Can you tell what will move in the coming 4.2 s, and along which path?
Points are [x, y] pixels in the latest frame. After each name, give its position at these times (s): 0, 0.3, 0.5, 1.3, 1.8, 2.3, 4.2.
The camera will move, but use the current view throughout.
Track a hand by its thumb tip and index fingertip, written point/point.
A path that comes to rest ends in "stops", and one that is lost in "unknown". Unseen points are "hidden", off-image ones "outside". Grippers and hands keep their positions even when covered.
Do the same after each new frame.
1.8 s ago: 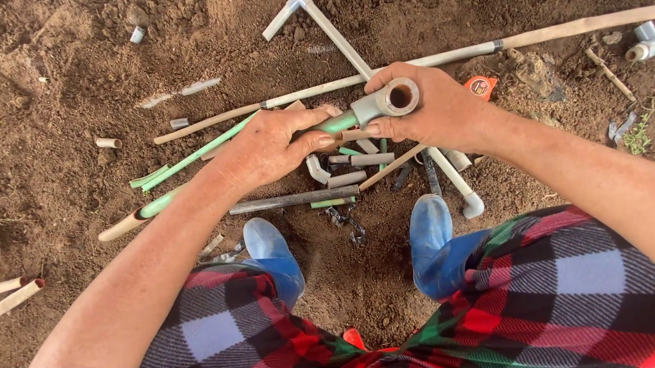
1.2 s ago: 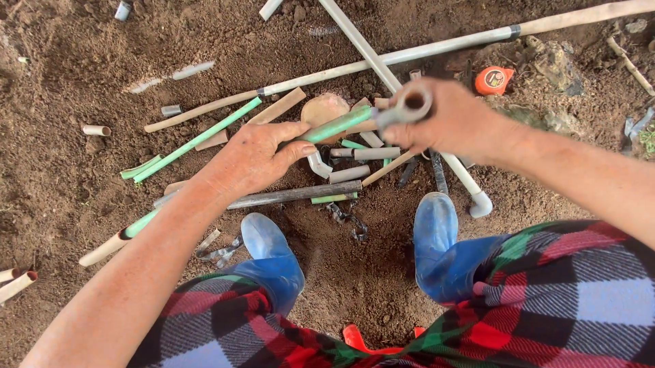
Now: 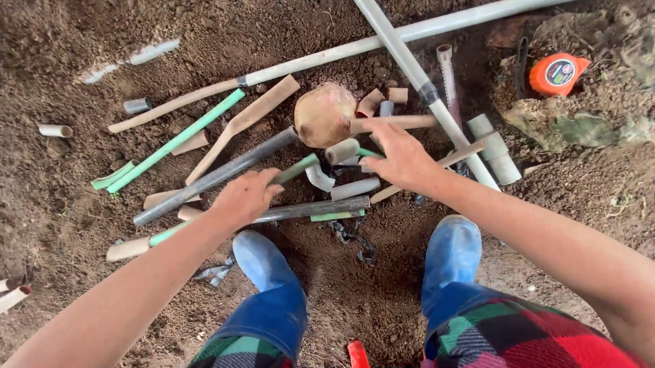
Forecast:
green pipe with tan sleeve end: [217, 208] [208, 197] [202, 204] stops
short gray pipe piece: [398, 165] [398, 165] [367, 166] [351, 159] [319, 142] [252, 206] [294, 271]
left hand: [282, 185]/[278, 174] [282, 178]/[281, 157] [296, 185]/[296, 169] [292, 154]/[294, 135] [326, 160]/[323, 136] [250, 207]/[256, 204] [275, 313]/[267, 287]
right hand: [362, 166]/[364, 136] [386, 170]/[385, 153] [370, 160]/[375, 155] [360, 166]/[366, 153] [379, 138]/[382, 127] [543, 193]/[540, 194] unknown

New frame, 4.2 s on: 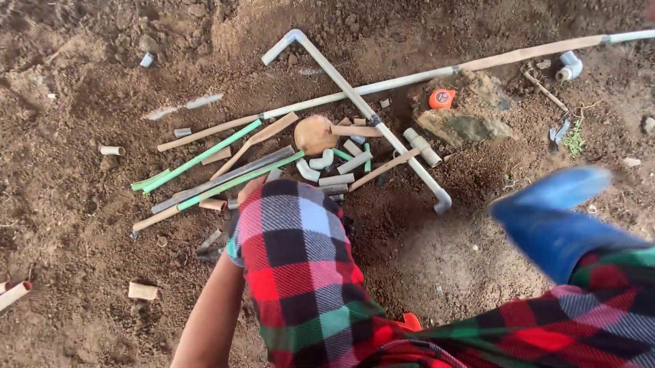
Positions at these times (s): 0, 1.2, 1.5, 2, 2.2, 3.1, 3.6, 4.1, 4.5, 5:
short gray pipe piece: [273, 177] [288, 125] [292, 126] [289, 120] [290, 120] [287, 116] [289, 119] [292, 124] [286, 119] [290, 125]
hacksaw blade: hidden [298, 131] [298, 135] [299, 141] [298, 137] [291, 125] [298, 135] [283, 117] [294, 135] [280, 118]
left hand: [260, 222]/[253, 218] [282, 126]/[281, 124] [287, 124]/[289, 128] [278, 111]/[288, 118] [276, 111]/[284, 120] [276, 112]/[290, 112] [279, 118]/[281, 119] [286, 126]/[280, 122] [274, 117]/[286, 118] [280, 126]/[277, 128]

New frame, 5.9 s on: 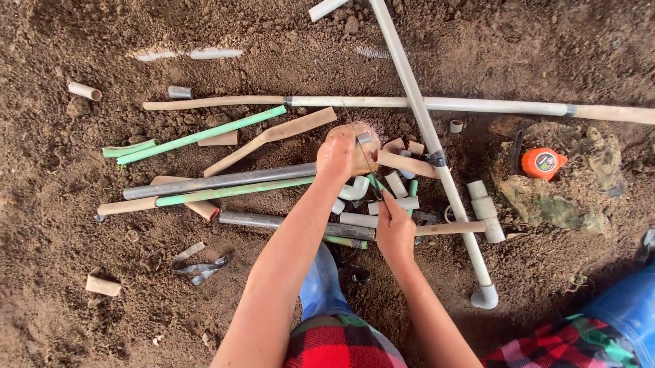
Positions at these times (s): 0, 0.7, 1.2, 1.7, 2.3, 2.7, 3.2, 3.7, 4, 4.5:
hacksaw blade: [362, 151] [351, 126] [357, 141] [357, 148] [364, 168] [351, 132] [361, 158] stops
left hand: [344, 138]/[350, 145] [348, 138]/[349, 133] [345, 135]/[351, 139] [343, 134]/[353, 134] [342, 134]/[351, 137] [345, 132]/[354, 132] [341, 136]/[351, 138] [342, 142]/[341, 147] [345, 148]/[346, 142] [350, 152]/[347, 146]
right hand: [382, 204]/[384, 189] [366, 177]/[369, 160] [372, 199]/[376, 181] [375, 201]/[377, 186] [382, 223]/[385, 205] [371, 184]/[373, 167] [377, 212]/[380, 195] [381, 219]/[384, 203] [381, 215]/[380, 206] [386, 214]/[380, 204]

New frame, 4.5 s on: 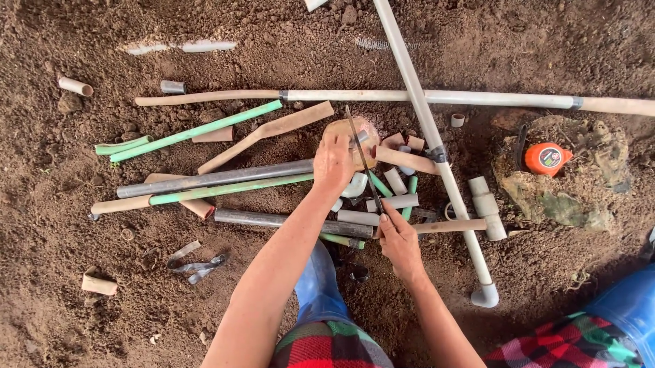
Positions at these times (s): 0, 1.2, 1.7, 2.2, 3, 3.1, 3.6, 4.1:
hacksaw blade: [363, 159] [376, 154] [367, 167] [369, 169] [354, 133] [355, 138] [366, 167] [368, 167]
left hand: [351, 149]/[348, 143] [343, 151]/[339, 144] [349, 128]/[349, 127] [347, 127]/[365, 131] [349, 124]/[357, 130] [352, 125]/[357, 130] [344, 125]/[357, 130] [348, 129]/[362, 138]
right hand: [387, 215]/[382, 204] [394, 214]/[389, 203] [387, 223]/[382, 211] [389, 225]/[386, 214] [371, 184]/[371, 174] [373, 195]/[373, 184] [386, 223]/[383, 210] [384, 222]/[383, 210]

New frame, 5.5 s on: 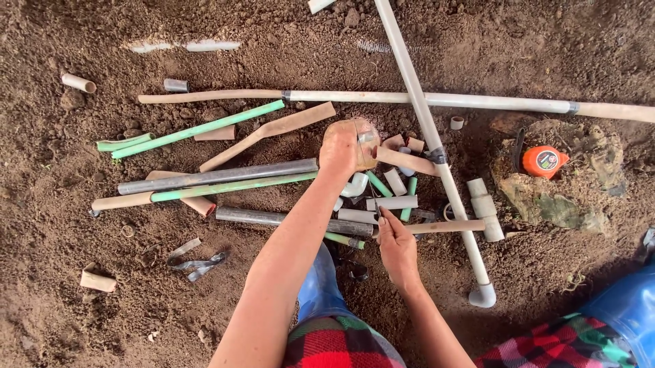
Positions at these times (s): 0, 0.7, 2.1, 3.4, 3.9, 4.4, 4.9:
hacksaw blade: [366, 167] [368, 169] [357, 140] [365, 159] [363, 146] [364, 161] [367, 163]
right hand: [384, 218]/[379, 208] [386, 220]/[381, 209] [375, 194]/[374, 185] [382, 214]/[380, 204] [379, 197]/[377, 188] [381, 214]/[380, 203] [384, 214]/[381, 204]

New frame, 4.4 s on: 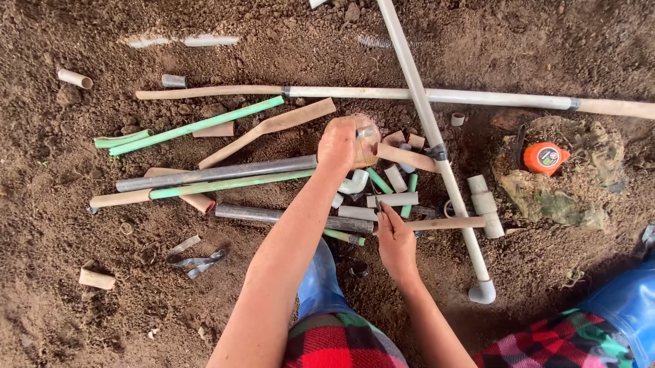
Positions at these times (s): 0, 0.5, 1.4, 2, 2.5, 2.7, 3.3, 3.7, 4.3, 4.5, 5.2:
hacksaw blade: [365, 159] [368, 162] [357, 134] [364, 158] [364, 154] [355, 126] [364, 160] [369, 163] [359, 142] [364, 161] [352, 126]
right hand: [382, 212]/[381, 202] [385, 213]/[382, 203] [374, 184]/[374, 177] [382, 213]/[381, 203] [383, 205]/[381, 195] [373, 176]/[373, 167] [379, 215]/[381, 205] [384, 215]/[383, 205] [378, 199]/[377, 188] [383, 216]/[380, 204] [372, 180]/[371, 170]

